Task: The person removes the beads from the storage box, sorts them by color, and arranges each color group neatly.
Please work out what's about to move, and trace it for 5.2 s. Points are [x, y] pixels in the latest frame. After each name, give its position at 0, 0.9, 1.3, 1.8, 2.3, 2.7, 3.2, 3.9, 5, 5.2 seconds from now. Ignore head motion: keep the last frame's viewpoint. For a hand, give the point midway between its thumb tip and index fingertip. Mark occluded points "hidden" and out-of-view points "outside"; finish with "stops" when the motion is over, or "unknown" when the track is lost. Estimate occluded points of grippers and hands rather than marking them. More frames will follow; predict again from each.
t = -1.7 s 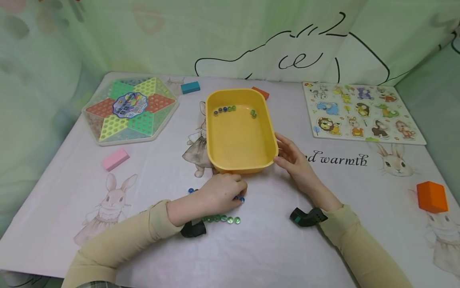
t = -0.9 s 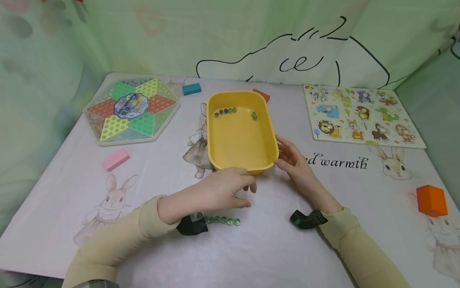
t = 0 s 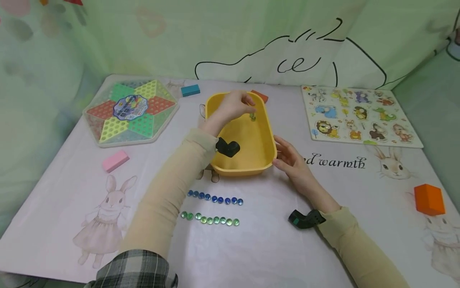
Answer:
green glass bead: [253, 118] hidden hidden hidden [251, 166] [248, 212] [245, 220] stops
left hand: [265, 108] [265, 123] [262, 126] [268, 130] [262, 168] [258, 213] [254, 221] [253, 223] [271, 132] [266, 116]

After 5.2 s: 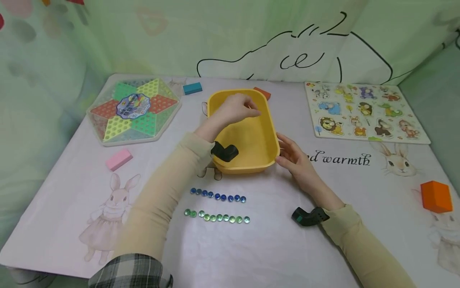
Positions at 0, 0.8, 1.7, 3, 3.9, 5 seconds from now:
left hand: [268, 113] [263, 112] [271, 120] [263, 216] [263, 219] [258, 106]

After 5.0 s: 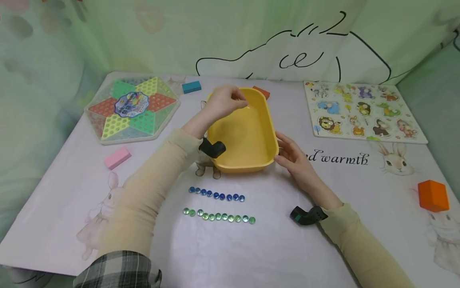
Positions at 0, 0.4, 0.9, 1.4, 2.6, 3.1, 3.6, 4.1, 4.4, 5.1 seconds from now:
green glass bead: hidden hidden hidden hidden [260, 195] [261, 217] [259, 218] stops
left hand: [257, 104] [249, 102] [242, 108] [243, 107] [271, 198] [271, 220] [271, 222] [272, 224] [278, 217] [235, 129]

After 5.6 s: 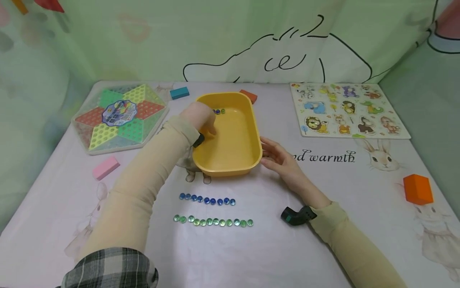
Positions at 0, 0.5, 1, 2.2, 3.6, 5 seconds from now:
green glass bead: [223, 111] [237, 112] [243, 130] [243, 130] [241, 140] [256, 218]
blue glass bead: [218, 111] [233, 111] [242, 125] stops
blue glass bead: hidden [227, 111] [240, 121] stops
blue glass bead: hidden [220, 111] [227, 112] [240, 117] stops
left hand: [222, 130] [229, 128] [230, 134] [250, 133] [251, 142] [264, 217]

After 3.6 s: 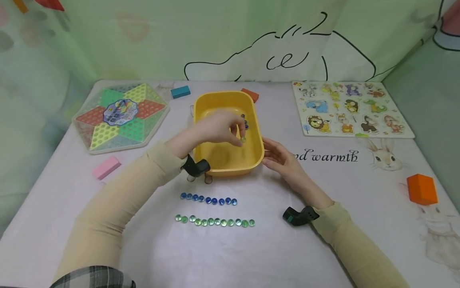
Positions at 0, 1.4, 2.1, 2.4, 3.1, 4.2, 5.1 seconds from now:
green glass bead: [243, 140] [258, 218] [269, 241] [271, 238] [259, 224] stops
left hand: [253, 142] [266, 218] [279, 237] [281, 235] [270, 224] [257, 116] [255, 125]

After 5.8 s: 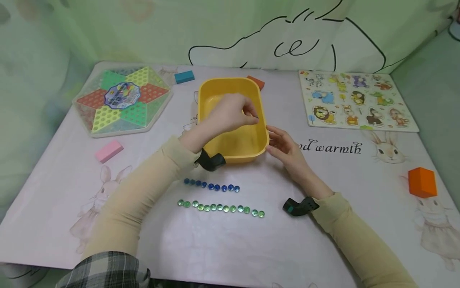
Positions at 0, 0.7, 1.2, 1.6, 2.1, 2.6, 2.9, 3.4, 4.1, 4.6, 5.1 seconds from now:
blue glass bead: hidden [256, 189] [245, 188] stops
blue glass bead: [249, 109] [249, 109] [249, 109] [249, 109] [249, 109] [249, 109] [249, 109] [249, 109] hidden hidden [260, 156]
left hand: [267, 121] [266, 191] [256, 190] [254, 190] [261, 185] [258, 103] [258, 97] [260, 107] [261, 117] [264, 117] [270, 159]

